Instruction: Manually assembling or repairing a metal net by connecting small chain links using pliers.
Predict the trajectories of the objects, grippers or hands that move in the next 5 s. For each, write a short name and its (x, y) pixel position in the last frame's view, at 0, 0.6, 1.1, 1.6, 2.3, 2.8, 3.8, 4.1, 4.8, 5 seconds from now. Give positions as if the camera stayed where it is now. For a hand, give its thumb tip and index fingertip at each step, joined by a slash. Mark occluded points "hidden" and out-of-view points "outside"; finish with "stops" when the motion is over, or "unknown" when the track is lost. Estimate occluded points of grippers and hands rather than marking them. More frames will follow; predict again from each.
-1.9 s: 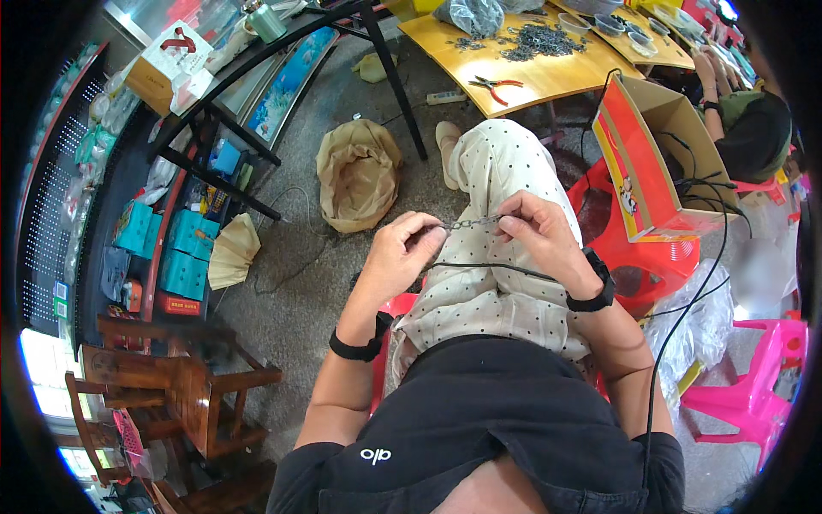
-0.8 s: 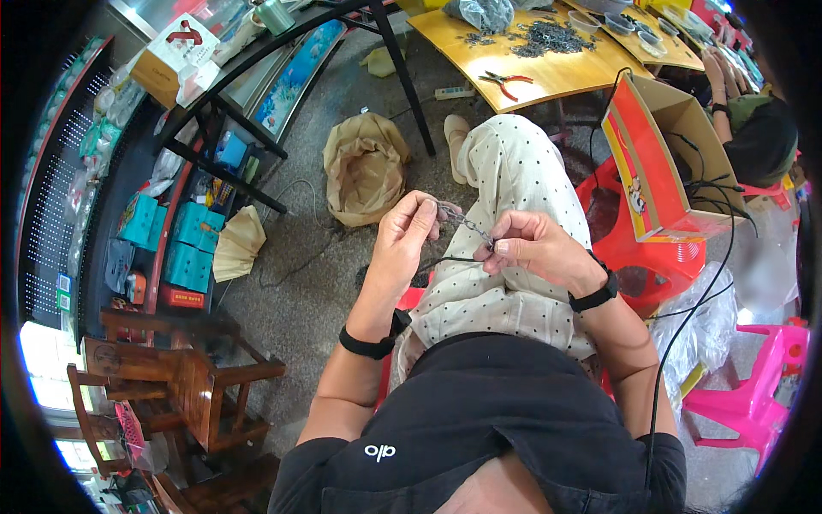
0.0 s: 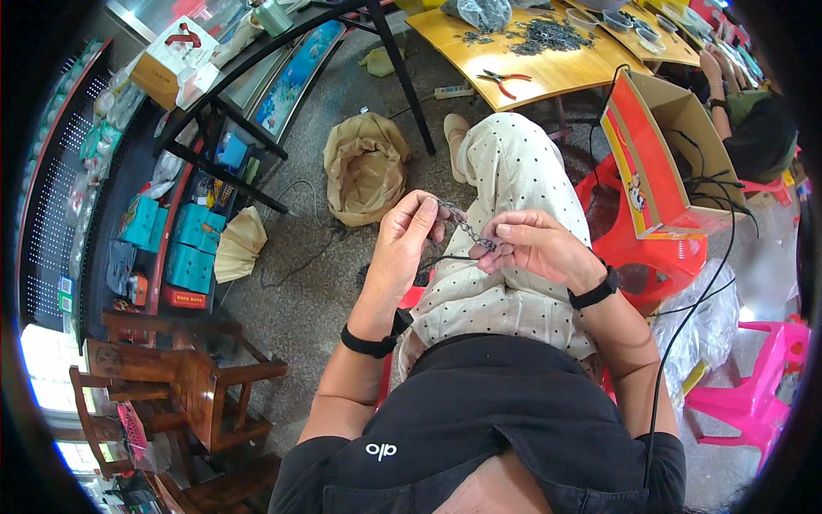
left hand: (431, 202)/(442, 214) (434, 203)/(445, 216) (438, 204)/(449, 217) (440, 206)/(452, 216) (433, 200)/(447, 211) (436, 203)/(448, 213) (457, 212)/(464, 227) (456, 215)/(464, 232) (463, 222)/(462, 231) (457, 226)/(453, 236)
right hand: (504, 226)/(483, 236) (496, 237)/(488, 237) (495, 239)/(489, 241) (496, 237)/(486, 238) (506, 222)/(492, 229) (500, 236)/(492, 233) (499, 223)/(490, 238) (504, 222)/(498, 231) (486, 239)/(482, 226) (477, 240)/(485, 237)

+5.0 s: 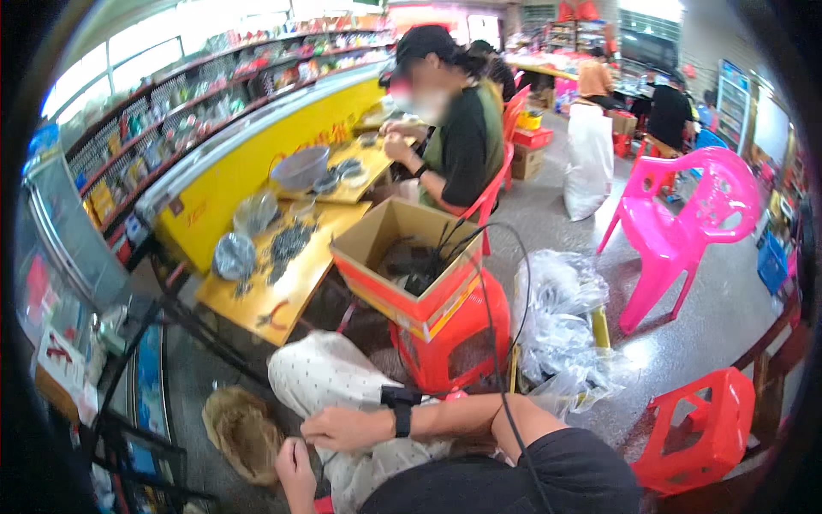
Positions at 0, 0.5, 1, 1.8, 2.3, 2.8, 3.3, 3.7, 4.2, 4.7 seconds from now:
left hand: (299, 444)/(303, 450) (306, 444)/(313, 446) (315, 450)/(318, 452) (305, 435)/(312, 436) (301, 431)/(302, 430) (306, 439)/(309, 437) (303, 442)/(312, 445) (299, 434)/(307, 438) (274, 422)/(285, 434) (270, 420)/(282, 431)
right hand: (312, 444)/(318, 438) (316, 440)/(316, 436) (319, 448)/(328, 447) (314, 432)/(324, 435) (308, 426)/(320, 429) (309, 430)/(324, 432) (309, 433)/(320, 435) (303, 418)/(319, 430) (293, 374)/(305, 387) (276, 325)/(283, 339)

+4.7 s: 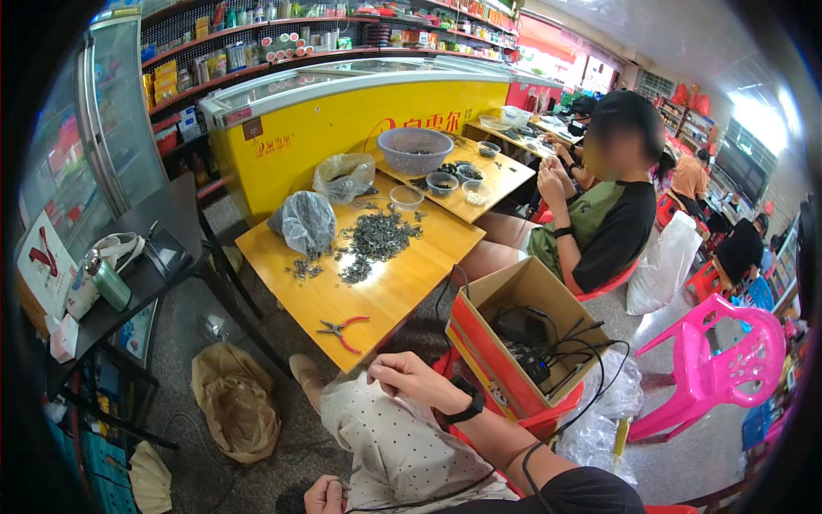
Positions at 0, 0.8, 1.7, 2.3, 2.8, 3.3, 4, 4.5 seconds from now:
short metal chain: hidden (320, 447) (327, 421) (326, 419) (329, 419) (315, 408) (309, 405) (309, 405)
left hand: (335, 480)/(344, 490) (311, 448)/(320, 451) (312, 424)/(333, 439) (313, 426)/(330, 433) (307, 424)/(325, 433) (279, 406)/(298, 414) (274, 403)/(292, 411) (274, 403)/(292, 413)
right hand: (374, 372)/(375, 387) (348, 344)/(352, 313) (334, 416)/(325, 413) (333, 409)/(325, 411) (328, 408)/(322, 414) (330, 393)/(316, 408) (336, 413)/(315, 409) (338, 412)/(315, 409)

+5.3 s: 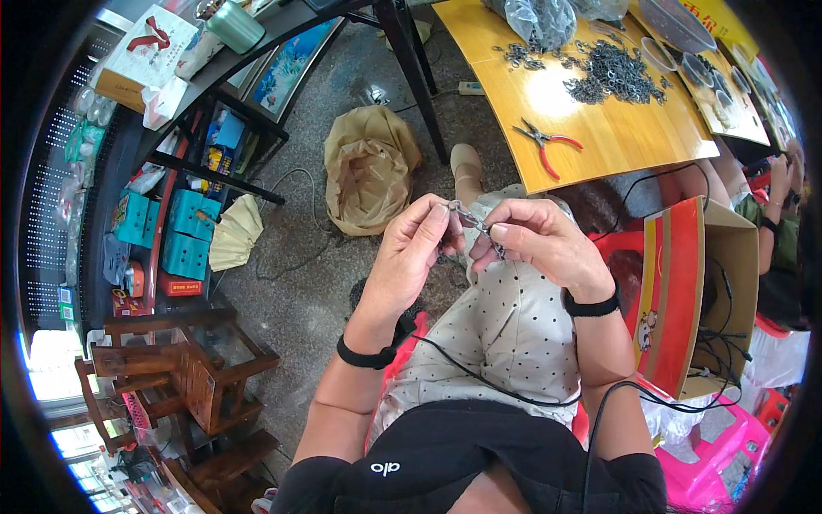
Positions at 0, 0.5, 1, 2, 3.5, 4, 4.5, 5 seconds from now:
short metal chain: (478, 224) (480, 224) (482, 223) (484, 230) (458, 220) (447, 231) (461, 245) (457, 248)
red-handled pliers: (541, 139) (541, 139) (541, 139) (541, 139) (505, 234) (505, 239) (503, 253) (501, 251)
left hand: (437, 206)/(459, 225) (439, 206)/(458, 226) (441, 210)/(460, 229) (480, 237)/(475, 228) (456, 226)/(454, 221) (452, 227)/(453, 223) (449, 242)/(461, 244) (452, 245)/(459, 233)
right hand: (497, 229)/(483, 241) (500, 226)/(488, 237) (502, 224)/(491, 234) (494, 228)/(497, 221) (511, 253)/(516, 225) (510, 254)/(515, 226) (524, 263)/(516, 231) (530, 257)/(518, 229)

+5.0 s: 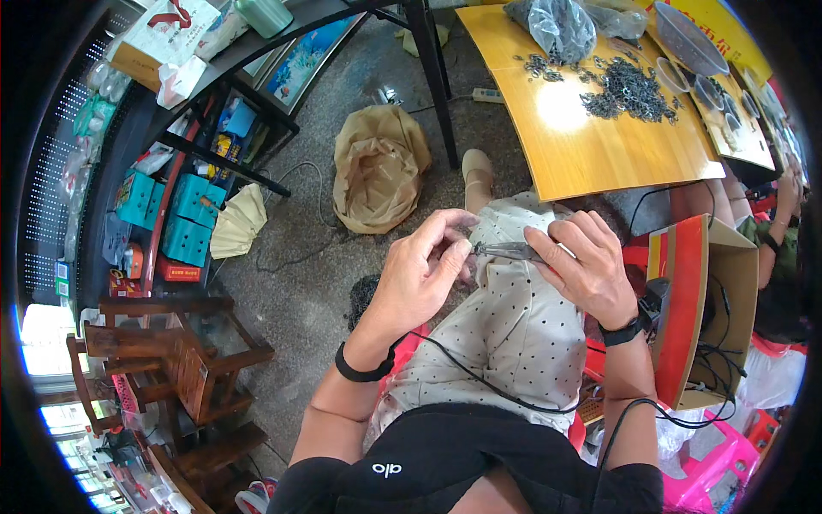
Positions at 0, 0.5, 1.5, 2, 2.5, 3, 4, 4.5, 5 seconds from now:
short metal chain: (473, 248) (470, 249) (466, 250) (469, 256) (472, 290) (473, 313) (470, 295) (461, 283) (458, 284)
red-handled pliers: (523, 252) (513, 266) (509, 268) (515, 271) (518, 291) (514, 306) (510, 290) stops
left hand: (469, 245)/(476, 233) (472, 263)/(492, 252) (454, 244)/(454, 229) (459, 255)/(467, 242) (465, 275)/(470, 272) (475, 300)/(480, 300) (468, 267)/(481, 277) (464, 281)/(473, 273) (462, 283)/(467, 272)
right hand: (542, 262)/(535, 233) (536, 277)/(532, 256) (521, 282)/(522, 258) (534, 281)/(531, 255) (536, 296)/(528, 271) (537, 315)/(521, 287) (541, 290)/(527, 267) (540, 295)/(528, 267) (534, 294)/(523, 269)

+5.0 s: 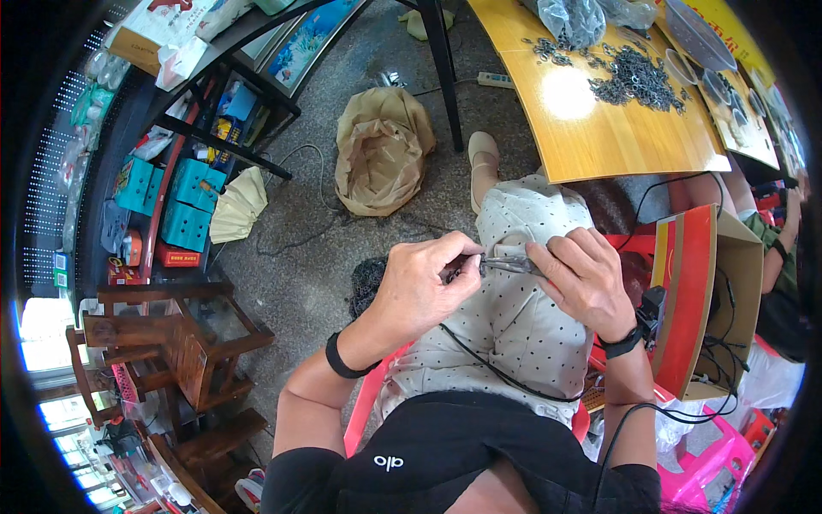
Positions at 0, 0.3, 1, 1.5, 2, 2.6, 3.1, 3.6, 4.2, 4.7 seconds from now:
short metal chain: (467, 263) (472, 265) (476, 264) (491, 254) (477, 257) hidden hidden hidden hidden hidden
red-handled pliers: (524, 266) (523, 267) (527, 264) (540, 254) (523, 275) (480, 361) (465, 393) (460, 389) (460, 391) (466, 394)
left hand: (471, 262)/(477, 251) (473, 262)/(476, 254) (469, 261)/(481, 256) (479, 257)/(494, 245) (479, 274)/(484, 273) (448, 357)/(450, 351) (432, 380)/(440, 377) (425, 373)/(436, 376) (423, 386)/(431, 382) (428, 384)/(443, 383)
right hand: (544, 276)/(535, 249) (550, 271)/(537, 246) (554, 267)/(539, 244) (552, 268)/(546, 239) (522, 294)/(529, 265) (481, 382)/(489, 353) (467, 410)/(473, 388) (466, 408)/(468, 381) (466, 407)/(469, 386) (468, 409)/(473, 388)

